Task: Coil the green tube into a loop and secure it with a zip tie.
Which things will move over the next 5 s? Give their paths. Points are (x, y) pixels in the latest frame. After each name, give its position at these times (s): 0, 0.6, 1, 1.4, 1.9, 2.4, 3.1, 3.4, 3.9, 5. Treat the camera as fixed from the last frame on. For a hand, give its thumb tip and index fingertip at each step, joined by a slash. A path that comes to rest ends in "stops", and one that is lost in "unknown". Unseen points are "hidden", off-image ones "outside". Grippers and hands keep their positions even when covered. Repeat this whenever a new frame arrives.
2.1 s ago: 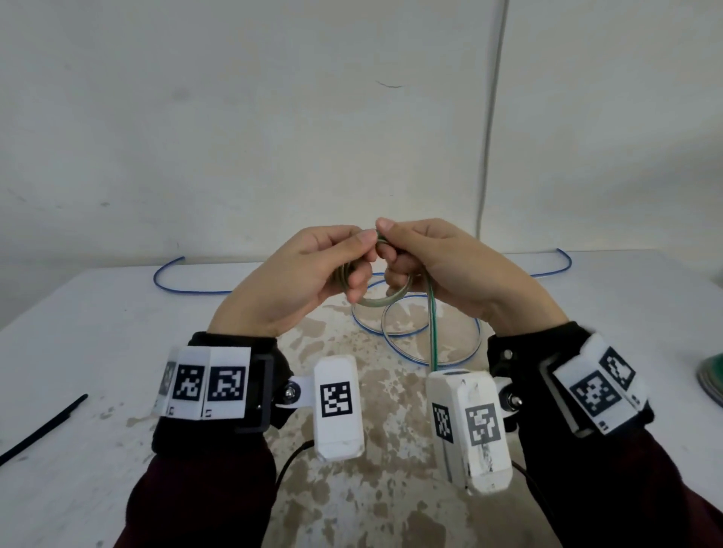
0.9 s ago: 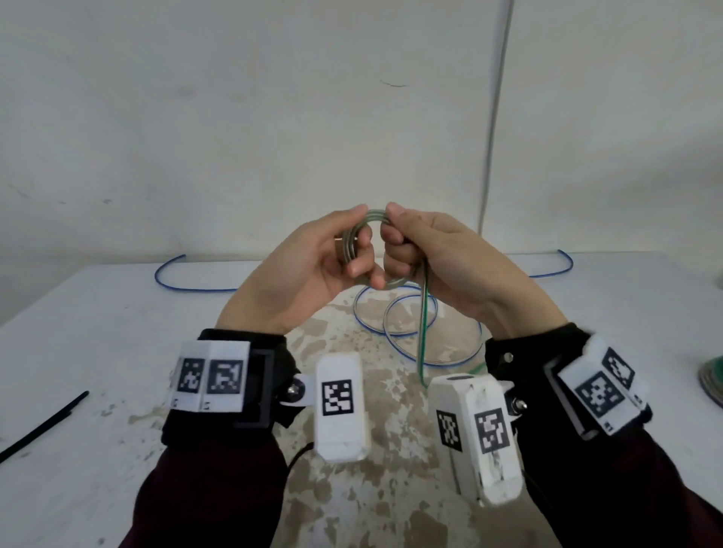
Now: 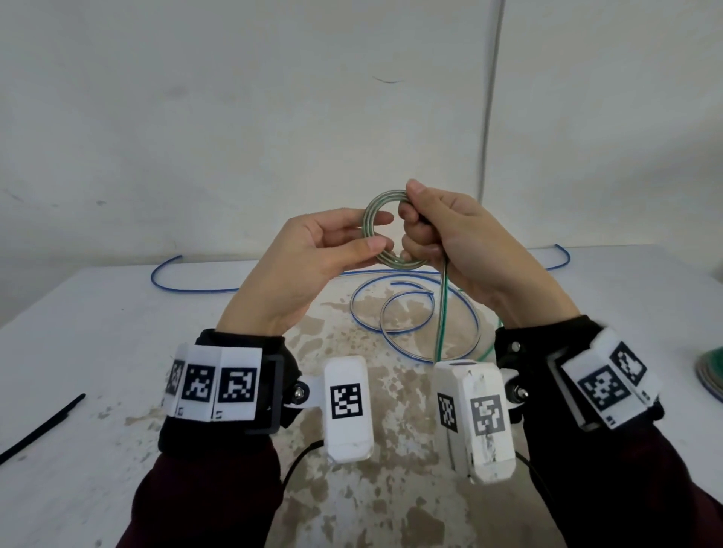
green tube: (395, 229) (388, 256) (370, 221) (380, 249) (379, 232) (371, 224) (344, 215) (361, 214) (368, 235) (357, 224)
left hand: (385, 249)/(391, 221) (363, 215)/(370, 249) (334, 186)/(344, 217) (353, 206)/(357, 239) (346, 199)/(356, 224) (334, 192)/(345, 218) (303, 184)/(319, 206) (323, 192)/(333, 210) (345, 190)/(354, 230) (332, 182)/(342, 226)
right hand: (410, 184)/(412, 221) (388, 207)/(386, 248) (395, 194)/(369, 220) (388, 202)/(372, 237) (403, 196)/(384, 227) (379, 235)/(373, 220) (379, 206)/(349, 235) (390, 193)/(391, 225) (379, 193)/(362, 235) (382, 191)/(361, 226)

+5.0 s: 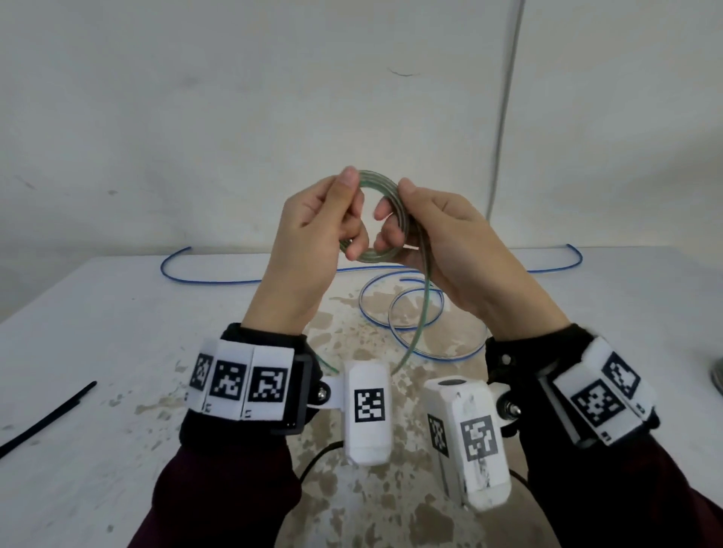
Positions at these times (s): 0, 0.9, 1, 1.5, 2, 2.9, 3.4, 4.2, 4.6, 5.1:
green tube: (374, 217) (387, 266) (381, 263) (388, 254) (383, 240) (382, 219) (394, 222) (385, 232) (376, 210) (399, 250)
left hand: (350, 174)/(359, 218) (380, 209)/(380, 257) (374, 208)/(371, 255) (379, 203)/(376, 244) (363, 187)/(361, 232) (351, 173)/(359, 216) (369, 180)/(373, 224) (369, 178)/(368, 223) (330, 157)/(353, 205) (387, 198)/(400, 244)
right hand: (400, 185)/(378, 220) (390, 207)/(397, 248) (385, 203)/(390, 248) (397, 198)/(392, 240) (397, 193)/(382, 231) (404, 188)/(378, 215) (416, 180)/(399, 216) (401, 185)/(375, 225) (405, 179)/(372, 209) (403, 197)/(403, 239)

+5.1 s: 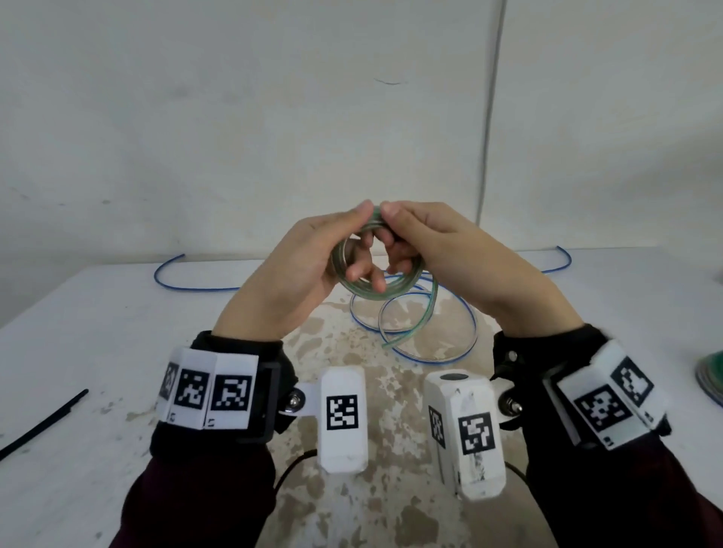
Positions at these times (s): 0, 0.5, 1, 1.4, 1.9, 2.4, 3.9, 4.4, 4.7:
green tube: (378, 255) (375, 250) (350, 203) (379, 196) (383, 257) (395, 276) (182, 333) (68, 384) (79, 380)
left hand: (366, 205)/(380, 250) (355, 199)/(360, 238) (300, 168)/(324, 200) (335, 186)/(359, 199) (369, 234)/(387, 205) (387, 224)/(407, 221) (114, 275)/(151, 282) (17, 432)/(7, 430) (12, 430)/(15, 424)
right hand: (382, 204)/(383, 245) (385, 205)/(361, 241) (384, 207)/(351, 213) (414, 176)/(398, 199) (391, 210)/(385, 249) (389, 224)/(387, 259) (208, 285)/(197, 326) (94, 324)/(81, 368) (107, 322)/(96, 366)

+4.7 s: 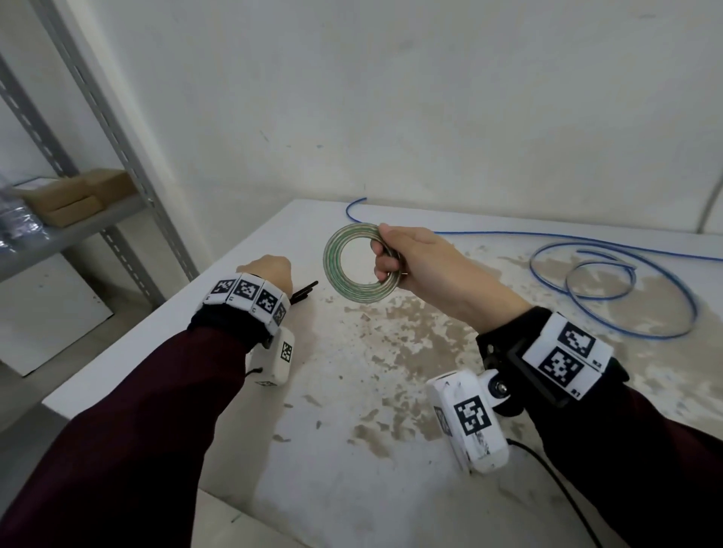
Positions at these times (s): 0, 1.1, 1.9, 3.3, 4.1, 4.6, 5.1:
green tube: (361, 262) (603, 195) (583, 210) (549, 192) (563, 215) (584, 232) (583, 236)
black zip tie: (303, 292) (528, 138) (568, 217) (576, 163) (593, 187) (642, 157) (622, 200)
left hand: (276, 298)/(277, 295) (544, 152)/(526, 125) (570, 152)/(570, 174) (551, 140)/(553, 149) (595, 167)/(597, 177) (606, 171)/(613, 195) (601, 188)/(631, 201)
right hand: (380, 224)/(377, 254) (625, 138)/(624, 188) (587, 165)/(608, 204) (582, 145)/(591, 185) (595, 141)/(595, 160) (707, 82)/(710, 107) (694, 84)/(688, 116)

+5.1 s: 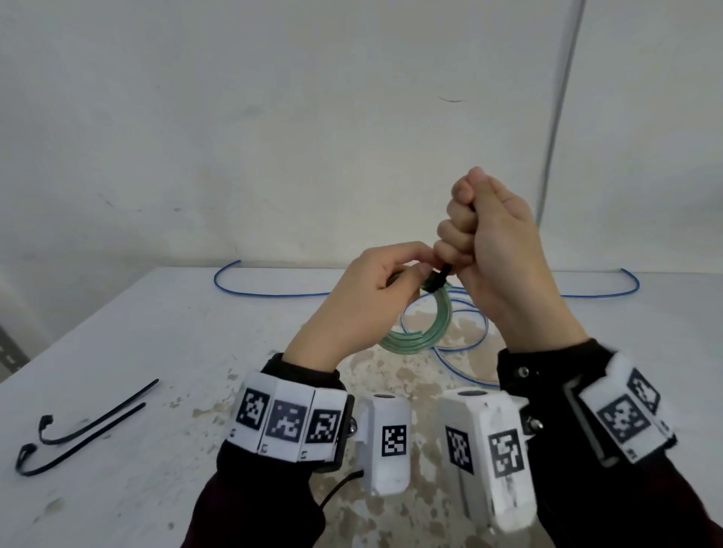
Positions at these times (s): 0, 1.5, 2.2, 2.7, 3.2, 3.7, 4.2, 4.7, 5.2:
green tube: (412, 313) (401, 305) (424, 282) (669, 352) outside outside outside outside outside
black zip tie: (443, 271) (436, 233) (450, 198) outside outside outside outside outside outside
left hand: (421, 264)/(445, 277) (427, 252)/(435, 274) (416, 247)/(435, 247) (595, 287)/(624, 307) outside outside outside (600, 370)/(624, 386) (618, 376)/(643, 394)
right hand: (471, 171)/(469, 202) (427, 230)/(418, 238) (432, 205)/(446, 227) outside outside outside outside outside outside

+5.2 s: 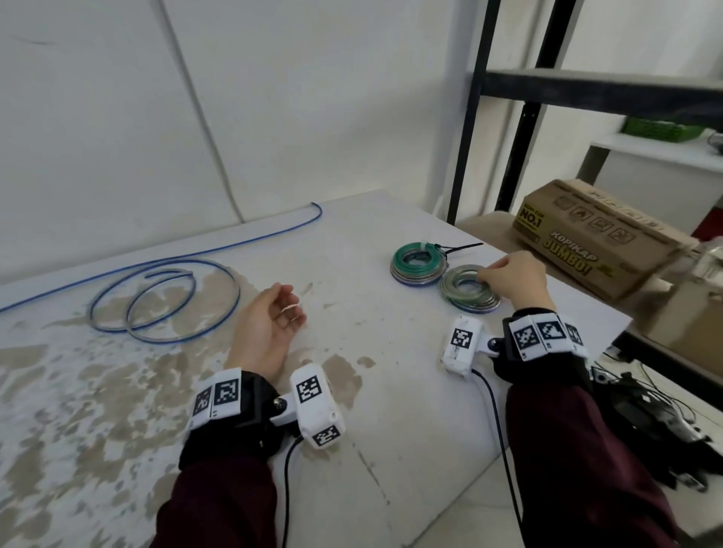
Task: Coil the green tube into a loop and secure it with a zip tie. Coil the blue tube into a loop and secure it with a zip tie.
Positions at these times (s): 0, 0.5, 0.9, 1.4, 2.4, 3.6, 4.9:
blue tube: (164, 301) (164, 301) (164, 301) (164, 301) (38, 221) (61, 283) outside
left hand: (279, 285)/(291, 291) (302, 292)/(312, 296) (308, 294)/(321, 301) (123, 273)/(143, 286) outside outside outside
right hand: (478, 275)/(485, 281) (489, 277)/(490, 276) (498, 251)/(503, 249) (175, 271)/(186, 282) (46, 164)/(70, 222) outside outside

